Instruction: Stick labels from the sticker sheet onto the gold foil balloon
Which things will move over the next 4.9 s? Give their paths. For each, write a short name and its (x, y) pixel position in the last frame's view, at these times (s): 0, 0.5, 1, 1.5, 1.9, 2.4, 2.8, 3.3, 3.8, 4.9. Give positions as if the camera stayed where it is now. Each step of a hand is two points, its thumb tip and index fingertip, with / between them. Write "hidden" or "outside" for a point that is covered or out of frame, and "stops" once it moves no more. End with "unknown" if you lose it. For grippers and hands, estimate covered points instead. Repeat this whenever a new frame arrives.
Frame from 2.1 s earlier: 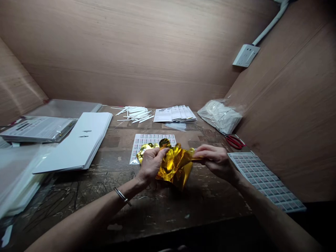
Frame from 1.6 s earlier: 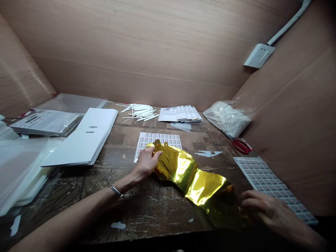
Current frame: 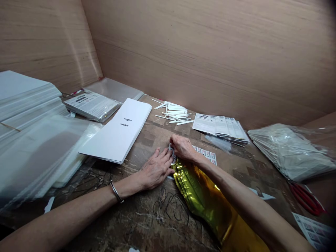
gold foil balloon: (223, 217) (223, 217) (223, 217) (226, 228) (225, 227) (222, 223) (223, 228) (233, 231) (235, 235) (223, 223)
white sticker sheet: (202, 157) (206, 168) (206, 168) (206, 168) (206, 168) (206, 168) (206, 168) (206, 168) (206, 168) (202, 158)
small label sticker: (171, 146) (185, 145) (193, 167) (190, 170) (189, 170) (190, 170) hidden hidden hidden hidden
left hand: (173, 170)/(175, 158) (173, 165)/(175, 154) (177, 182)/(180, 179) (181, 192)/(184, 189) (188, 201)/(190, 196) (198, 218)/(195, 189) (190, 171)/(183, 162) (220, 175)/(216, 175) (194, 182)/(190, 179) (171, 179)/(172, 165)
right hand: (173, 147)/(171, 144) (186, 143)/(192, 141) (194, 169)/(199, 167) (192, 170)/(196, 169) (193, 169)/(195, 169) (193, 170)/(198, 172) (194, 172)/(197, 174) (218, 177)/(214, 174) outside (173, 154)/(172, 158)

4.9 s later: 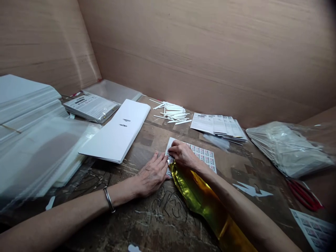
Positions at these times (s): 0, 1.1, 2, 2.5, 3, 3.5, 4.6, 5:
gold foil balloon: (220, 218) (220, 218) (220, 218) (222, 223) (225, 225) (221, 221) (242, 237) (250, 250)
white sticker sheet: (198, 155) (193, 156) (190, 152) stops
small label sticker: hidden (175, 148) (186, 168) (182, 170) hidden hidden hidden hidden
left hand: (169, 177)/(170, 163) (169, 177)/(171, 163) (171, 182)/(175, 175) (188, 212)/(189, 193) (184, 197)/(186, 184) (179, 164)/(175, 163) (176, 160)/(171, 155) (172, 150)/(163, 149)
right hand: (171, 153)/(170, 157) (178, 147)/(178, 147) (188, 171)/(190, 167) (186, 169)/(187, 168) (194, 167)/(194, 165) (185, 178)/(190, 170) outside outside

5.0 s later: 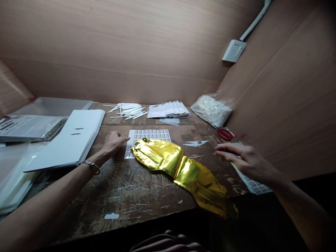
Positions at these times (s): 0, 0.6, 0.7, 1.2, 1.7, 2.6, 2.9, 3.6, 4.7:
gold foil balloon: (180, 168) (180, 168) (180, 168) (180, 168) (179, 169) (171, 157) (168, 153) (167, 155) (170, 158)
white sticker sheet: (149, 137) (149, 137) (151, 136) (153, 136) (151, 137) (145, 128) (141, 126) stops
left hand: (129, 137)/(123, 140) (142, 134)/(135, 129) (144, 137)/(140, 130) (145, 137)/(143, 131) (142, 134)/(140, 132) (135, 126)/(133, 125) (133, 118)/(128, 116) (131, 134)/(127, 134) (129, 122)/(127, 124)
right hand: (220, 153)/(214, 151) (174, 153)/(179, 148) (173, 153)/(178, 148) (173, 156)/(176, 147) (172, 156)/(175, 148) (164, 142)/(167, 136) (162, 139)/(165, 133) (162, 141)/(162, 138) (150, 127)/(148, 120)

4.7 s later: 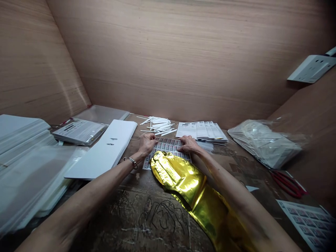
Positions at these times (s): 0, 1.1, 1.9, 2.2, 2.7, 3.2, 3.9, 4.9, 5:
white sticker sheet: (168, 147) (179, 146) (184, 147) (184, 147) (184, 145) (184, 146) (167, 142) stops
small label sticker: hidden hidden hidden hidden hidden (162, 146) (164, 161) (161, 165) (161, 165)
left hand: (158, 140)/(156, 142) (181, 173)/(174, 164) (161, 144)/(165, 142) (160, 145)/(165, 141) (159, 145)/(165, 142) (160, 147)/(165, 141) (149, 161)/(150, 165) (154, 186)/(155, 189) (156, 185)/(157, 188)
right hand: (178, 149)/(177, 141) (185, 134)/(187, 136) (165, 148)/(162, 150) (164, 147)/(162, 149) (163, 146)/(163, 147) (163, 146)/(164, 149) (166, 163)/(166, 163) (163, 164)/(163, 165) (163, 164)/(163, 165)

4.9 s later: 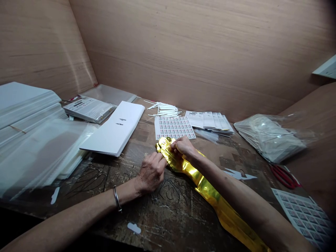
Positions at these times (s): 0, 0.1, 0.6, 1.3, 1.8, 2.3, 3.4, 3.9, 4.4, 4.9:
gold foil balloon: (201, 182) (201, 182) (200, 182) (200, 182) (200, 182) (201, 182) (200, 180) (201, 180) (209, 182) (200, 179)
left hand: (163, 164)/(163, 167) (165, 164)/(165, 166) (176, 170)/(173, 159) (174, 169)/(171, 164) (176, 168)/(174, 158) (180, 178)/(174, 160) (168, 133)/(166, 138) (177, 135)/(171, 139) (169, 141)/(167, 140) (156, 132)/(161, 130)
right hand: (172, 146)/(172, 147) (172, 147)/(172, 147) (171, 146)/(171, 147) (172, 146)/(172, 146) (170, 146)/(170, 148) (172, 146)/(176, 147) (168, 149)/(175, 145) (175, 146)/(177, 150) (258, 203)/(270, 223) (246, 168)/(239, 162)

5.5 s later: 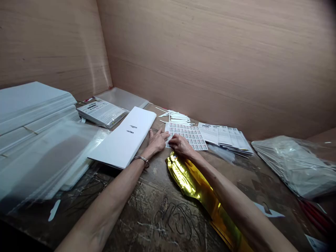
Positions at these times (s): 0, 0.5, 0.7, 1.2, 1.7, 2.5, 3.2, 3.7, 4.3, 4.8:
small label sticker: hidden hidden hidden hidden (184, 146) (186, 161) (184, 162) hidden hidden hidden
left hand: (166, 138)/(171, 138) (164, 139)/(171, 137) (165, 139)/(172, 137) (163, 140)/(172, 136) (166, 138)/(171, 134) (169, 154)/(168, 156) (174, 161)/(172, 164) (183, 184)/(186, 178) (178, 161)/(170, 158) (182, 154)/(178, 155)
right hand: (172, 145)/(170, 148) (169, 142)/(169, 142) (170, 141)/(170, 142) (170, 142)/(169, 139) (185, 147)/(188, 143) (184, 164)/(186, 160) (184, 162)/(183, 161) (187, 166)/(184, 164) (183, 165)/(185, 166) (189, 165)/(189, 166)

